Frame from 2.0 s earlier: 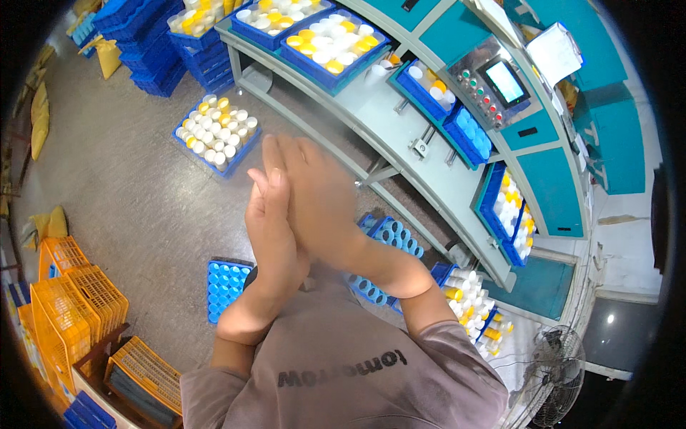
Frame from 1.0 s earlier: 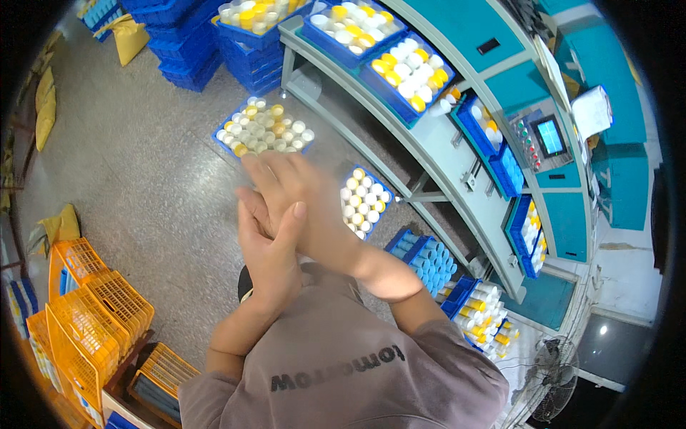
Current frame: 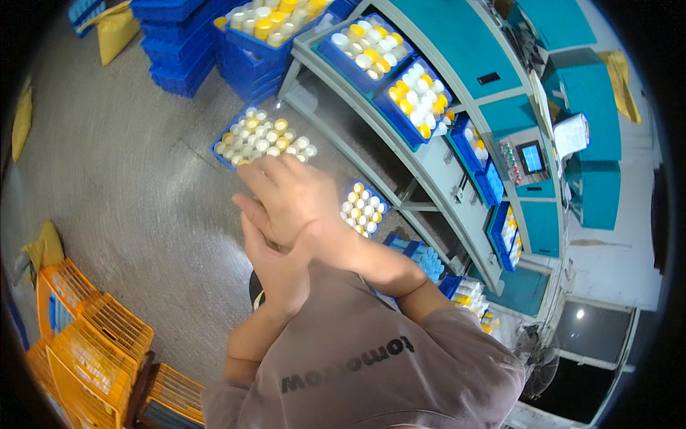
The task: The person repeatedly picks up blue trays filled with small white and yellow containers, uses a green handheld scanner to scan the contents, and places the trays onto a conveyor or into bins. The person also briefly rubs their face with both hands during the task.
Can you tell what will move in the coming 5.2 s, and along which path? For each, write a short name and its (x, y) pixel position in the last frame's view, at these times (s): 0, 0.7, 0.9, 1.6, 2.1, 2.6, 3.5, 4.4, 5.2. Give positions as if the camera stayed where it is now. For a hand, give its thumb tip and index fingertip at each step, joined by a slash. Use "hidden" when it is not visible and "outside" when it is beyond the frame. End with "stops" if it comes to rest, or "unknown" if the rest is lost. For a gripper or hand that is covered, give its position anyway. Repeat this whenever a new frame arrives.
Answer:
bunch of clear cups: hidden (355, 50) (355, 50) (353, 39) (278, 16) (246, 10) (246, 15) (252, 15) (252, 15)
bunch of translucent cups: hidden (372, 68) (372, 68) (372, 66) (367, 73) (364, 70) (359, 69) (369, 73) (375, 44)
left hand: (312, 220)/(272, 188) (413, 162)/(401, 145) (407, 136)/(399, 133) (335, 43)/(332, 38) (267, 23)/(262, 22) (242, 11)/(237, 11) (240, 9)/(234, 12) (348, 46)/(346, 49) (359, 31)/(359, 33)
right hand: (244, 201)/(254, 178) (391, 134)/(391, 136) (398, 123)/(400, 129) (366, 72)/(365, 67) (353, 83)/(363, 75) (353, 75)/(362, 76) (358, 73)/(360, 73) (371, 83)/(369, 83) (384, 54)/(380, 52)

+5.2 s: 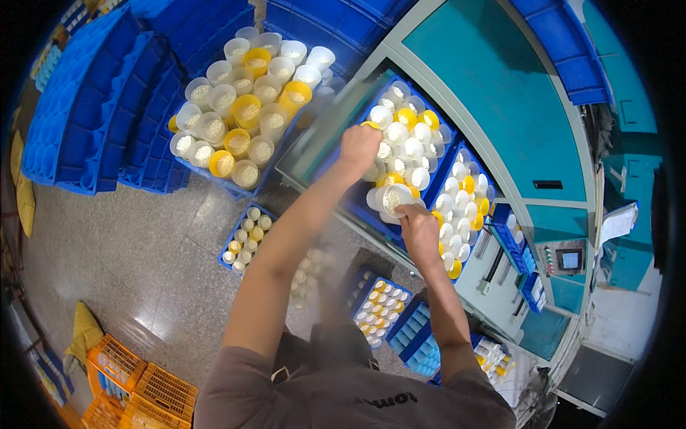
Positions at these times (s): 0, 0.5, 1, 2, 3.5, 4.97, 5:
bunch of translucent cups: (390, 201) (245, 133) (253, 146) hidden hidden hidden hidden
pair of yellow cups: (429, 246) (429, 246) (429, 246) (427, 239) (174, 154) (182, 144) (182, 144)
bunch of clear and yellow cups: (451, 266) (451, 266) (451, 266) (451, 263) (230, 168) stops
bunch of clear cups: hidden hidden hidden (427, 141) hidden (410, 149) (410, 149)
left hand: (365, 143)/(366, 143) (213, 284)/(214, 281) (241, 251)/(242, 246) (434, 211)/(432, 208) (169, 153)/(161, 151) (410, 195)/(411, 186) (411, 199)/(414, 188)
right hand: (404, 216)/(399, 210) (267, 142)/(264, 140) (276, 171)/(281, 161) (445, 277)/(447, 264) (230, 171)/(235, 167) (411, 152)/(405, 150) (412, 153)/(406, 151)

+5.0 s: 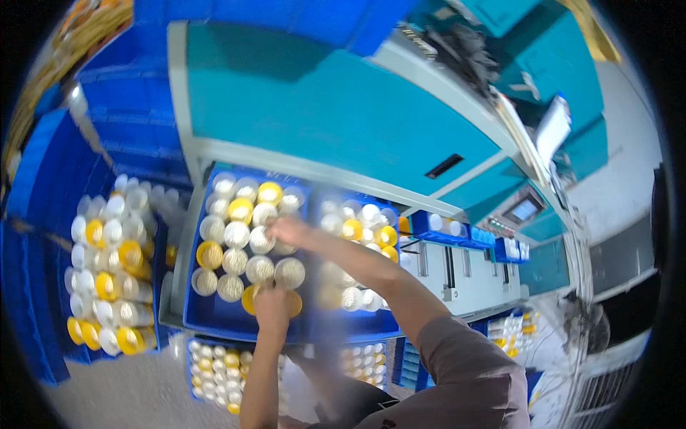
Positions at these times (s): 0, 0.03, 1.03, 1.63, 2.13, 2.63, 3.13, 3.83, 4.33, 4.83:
pair of yellow cups: (271, 302) (271, 305) (211, 424) (218, 405) (214, 406) (216, 405) (216, 405) (216, 405) hidden hidden
bunch of clear cups: (277, 230) (276, 230) (208, 370) (212, 365) (210, 360) (210, 360) hidden hidden hidden hidden
yellow cup and clear cup pair: hidden hidden hidden hidden hidden hidden hidden (287, 226) (220, 357) (215, 349)
left hand: (283, 289)/(280, 278) (283, 295)/(280, 282) (220, 419)/(216, 412) (223, 400)/(221, 394) (224, 404)/(217, 392) (220, 398)/(216, 392) (239, 408)/(233, 399) (305, 407)/(300, 403) outside outside
right hand: (274, 235)/(268, 237) (275, 236)/(269, 237) (214, 381)/(209, 383) (220, 373)/(211, 373) (223, 376)/(211, 373) (261, 368)/(249, 361) (278, 313)/(268, 305) (301, 231)/(300, 221) (229, 359)/(227, 352) (219, 352)/(216, 350)

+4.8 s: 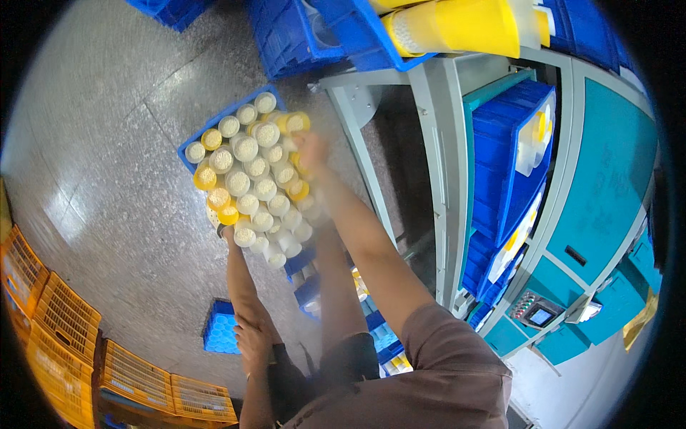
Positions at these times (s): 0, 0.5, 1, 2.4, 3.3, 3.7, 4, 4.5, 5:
bunch of yellow and clear cups: (522, 122) (522, 122) (522, 122) (166, 173) (205, 144) (231, 129) hidden hidden hidden
bunch of translucent white cups: (501, 144) (501, 144) (501, 144) (250, 142) (254, 127) (283, 122) hidden hidden hidden
pair of clear cups: hidden hidden hidden hidden hidden hidden (535, 154) (543, 153) (284, 224)
bunch of one yellow and two clear cups: hidden hidden (535, 124) (535, 124) (535, 124) (535, 124) (535, 124) (534, 121) (506, 240)
left hand: (263, 324)/(233, 316) (266, 319)/(236, 312) (531, 154)/(538, 147) (169, 195)/(168, 192) (202, 159)/(206, 149) (282, 195)/(288, 184) (515, 181)/(533, 171) (536, 169)/(533, 164) (283, 273)/(287, 255)
right hand: (296, 139)/(294, 133) (286, 143)/(287, 139) (550, 173)/(551, 167) (264, 132)/(271, 124) (244, 129)/(250, 124) (328, 185)/(326, 167) (551, 172)/(557, 166) (533, 124)/(537, 123) (521, 267)/(532, 253)

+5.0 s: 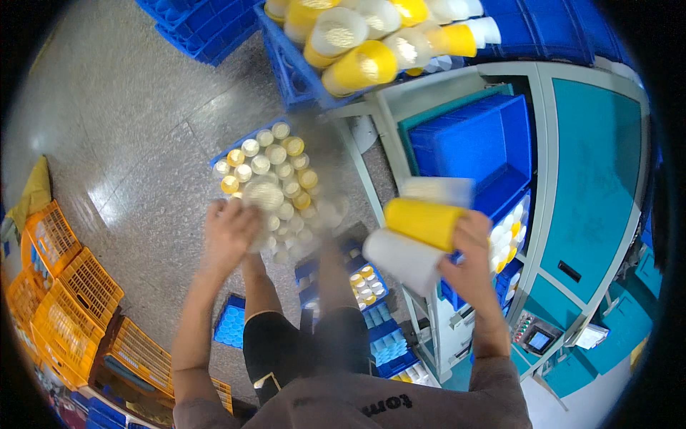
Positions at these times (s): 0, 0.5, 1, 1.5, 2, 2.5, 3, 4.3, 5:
pair of clear cups: (258, 202) (230, 159) (230, 165) hidden hidden hidden hidden hidden hidden
bunch of one yellow and two clear cups: (422, 226) (265, 136) (262, 137) hidden hidden hidden hidden hidden hidden
left hand: (252, 227)/(256, 218) (221, 171)/(223, 167) (223, 176)/(223, 174) (278, 238)/(280, 227) (445, 256)/(433, 251) (439, 235)/(425, 241) (278, 264)/(271, 257) unknown
right hand: (439, 252)/(445, 237) (264, 144)/(272, 140) (251, 157)/(256, 150) outside (416, 345)/(415, 339) (428, 321)/(429, 317) (382, 333)/(385, 326) (279, 372)/(287, 369) (276, 364)/(277, 360)

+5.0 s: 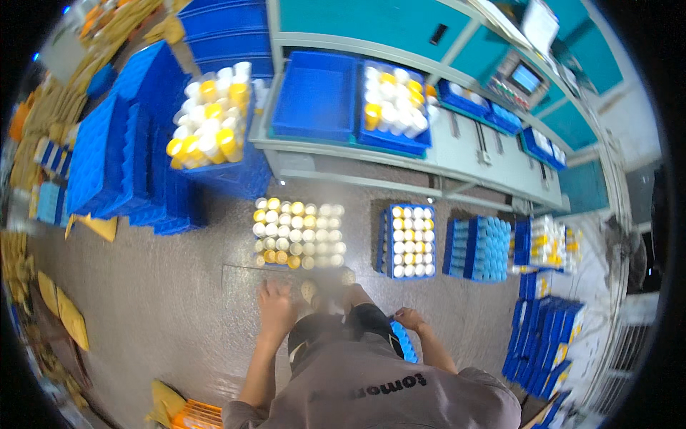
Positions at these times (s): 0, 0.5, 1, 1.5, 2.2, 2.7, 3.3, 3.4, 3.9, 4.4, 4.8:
empty blue plastic crate: (223, 16) (223, 16) (223, 16) (223, 16) (234, 1) (213, 3) (194, 139) (224, 219) (285, 310) (294, 231) (291, 235)
left hand: (299, 299)/(286, 279) (293, 291)/(276, 280) (161, 242)/(151, 233) (148, 130)/(145, 120) (223, 16)/(225, 6) (199, 13)/(202, 1) (120, 178)/(117, 162) (136, 234)/(136, 225) (246, 332)/(246, 322) (273, 274)/(273, 273) (283, 280)/(284, 269)
right hand: (394, 317)/(396, 316) (377, 245)/(379, 241) (315, 240)/(320, 237) (278, 246)/(284, 245) (256, 310)/(258, 316) (237, 275)/(246, 280) (278, 265)/(286, 261) (308, 309)/(308, 298) (351, 356)/(346, 352) (340, 244)/(348, 228) (342, 246)/(351, 240)

